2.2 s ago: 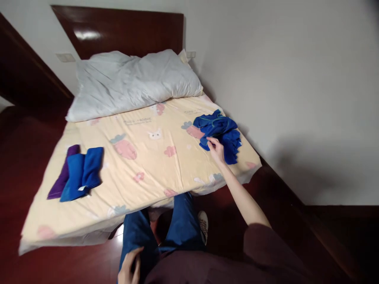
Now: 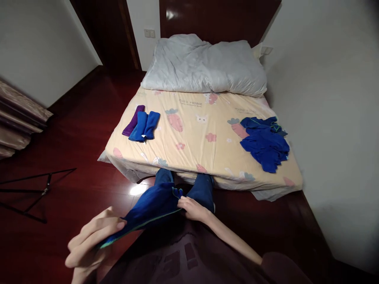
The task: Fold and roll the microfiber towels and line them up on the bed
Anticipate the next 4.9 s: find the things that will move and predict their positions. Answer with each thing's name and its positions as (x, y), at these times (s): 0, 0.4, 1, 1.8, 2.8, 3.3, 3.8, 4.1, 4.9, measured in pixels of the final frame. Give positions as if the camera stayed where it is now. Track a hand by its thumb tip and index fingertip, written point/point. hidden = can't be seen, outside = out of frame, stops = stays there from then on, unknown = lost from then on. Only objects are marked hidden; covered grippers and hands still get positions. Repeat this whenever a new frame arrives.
blue towel with green trim: (148, 209) (131, 195) (192, 162) (204, 144) (194, 140) (195, 143) stops
right hand: (183, 210)/(178, 212) (208, 181)/(205, 180) (265, 163)/(259, 161) (281, 130)/(281, 129) (236, 165)/(234, 163) (232, 169)/(229, 164) (190, 148)/(189, 142) (191, 148)/(191, 142) (226, 156)/(231, 151)

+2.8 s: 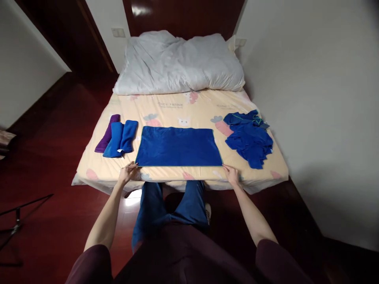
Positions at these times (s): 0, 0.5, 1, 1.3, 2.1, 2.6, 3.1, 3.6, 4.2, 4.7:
left hand: (137, 168)/(139, 166) (144, 171)/(145, 167) (174, 160)/(174, 152) (174, 160)/(173, 152) (150, 162)/(146, 153) (176, 149)/(177, 142) (165, 137)/(160, 131) (156, 134)/(151, 128) (154, 145)/(150, 138) (144, 165)/(139, 156)
right hand: (224, 168)/(221, 166) (220, 174)/(216, 169) (174, 158)/(173, 151) (175, 158)/(175, 151) (213, 160)/(217, 154) (176, 147)/(175, 141) (192, 139)/(194, 133) (209, 136)/(214, 132) (208, 141)/(213, 134) (216, 167)/(221, 159)

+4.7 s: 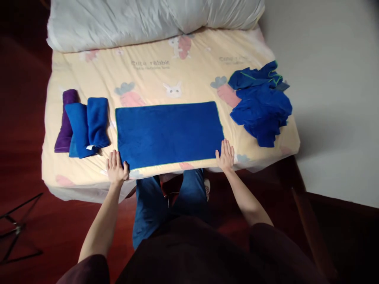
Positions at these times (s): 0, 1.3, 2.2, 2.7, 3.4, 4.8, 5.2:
blue towel with green trim: (170, 134) (170, 134) (168, 138) (168, 138) (168, 131) (174, 144) (194, 209)
left hand: (127, 162)/(118, 151) (175, 168)/(177, 162) (173, 165)/(172, 161) (173, 165)/(173, 161) (161, 170)/(161, 168) unknown
right hand: (218, 151)/(223, 141) (191, 197)/(192, 185) (168, 106)/(167, 102) (167, 102)/(166, 101) (169, 83)/(170, 80) (367, 139)/(355, 112) (317, 215)/(311, 194)

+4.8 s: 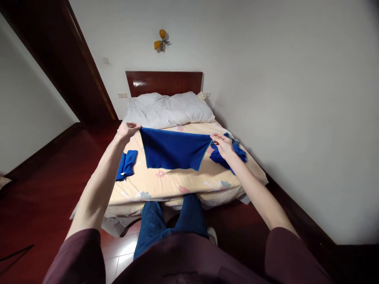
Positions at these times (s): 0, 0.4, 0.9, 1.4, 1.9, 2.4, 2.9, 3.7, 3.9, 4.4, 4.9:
blue towel with green trim: (175, 148) (181, 165) (174, 169) (169, 150) (171, 168) (171, 175) (172, 176) (172, 179) (172, 179) (172, 178) (173, 171)
right hand: (210, 137)/(213, 135) (222, 164)/(223, 161) (202, 147)/(204, 147) (195, 158)/(198, 157) (191, 177)/(196, 178) (197, 186)/(203, 187) (190, 171)/(192, 172) (189, 161)/(189, 162) (187, 160)/(187, 161) (187, 159)/(189, 159) (184, 155)/(186, 152)

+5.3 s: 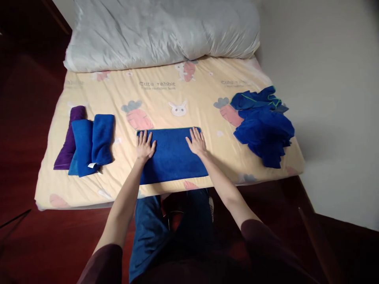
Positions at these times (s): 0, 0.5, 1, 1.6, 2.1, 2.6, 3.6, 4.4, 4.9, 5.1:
blue towel with green trim: (172, 155) (172, 155) (172, 155) (172, 155) (171, 154) (171, 155) (172, 164) (172, 161) (172, 164) (171, 164)
left hand: (157, 142)/(153, 132) (161, 158)/(158, 147) (169, 176)/(168, 163) (137, 193)/(136, 186) (139, 186)/(138, 184) unknown
right hand: (185, 139)/(188, 130) (185, 150)/(189, 139) (178, 171)/(179, 158) (212, 177)/(211, 175) (205, 174)/(207, 178) (206, 177)/(209, 181) (210, 187)/(204, 178) (208, 177)/(207, 176) (207, 177)/(211, 182) (206, 176)/(210, 181)

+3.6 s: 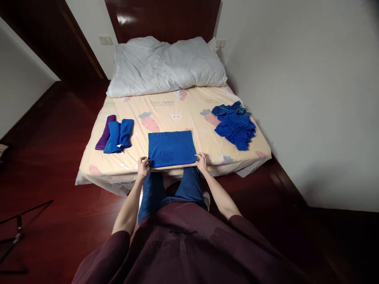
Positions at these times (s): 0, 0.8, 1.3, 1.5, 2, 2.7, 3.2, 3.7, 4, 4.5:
left hand: (149, 166)/(151, 162) (148, 159)/(150, 159) (147, 159)/(147, 162) (147, 160)/(148, 162) (147, 160)/(147, 161) (148, 160)/(146, 158) (154, 167)/(155, 158) (151, 162)/(155, 156) (147, 168)/(152, 162) (146, 163)/(147, 163)
right hand: (197, 162)/(193, 156) (196, 154)/(195, 155) (194, 153)/(198, 157) (194, 153)/(197, 157) (194, 152)/(196, 157) (195, 151)/(196, 150) (190, 161)/(186, 155) (191, 156)/(185, 152) (196, 161)/(189, 157) (195, 157)/(197, 159)

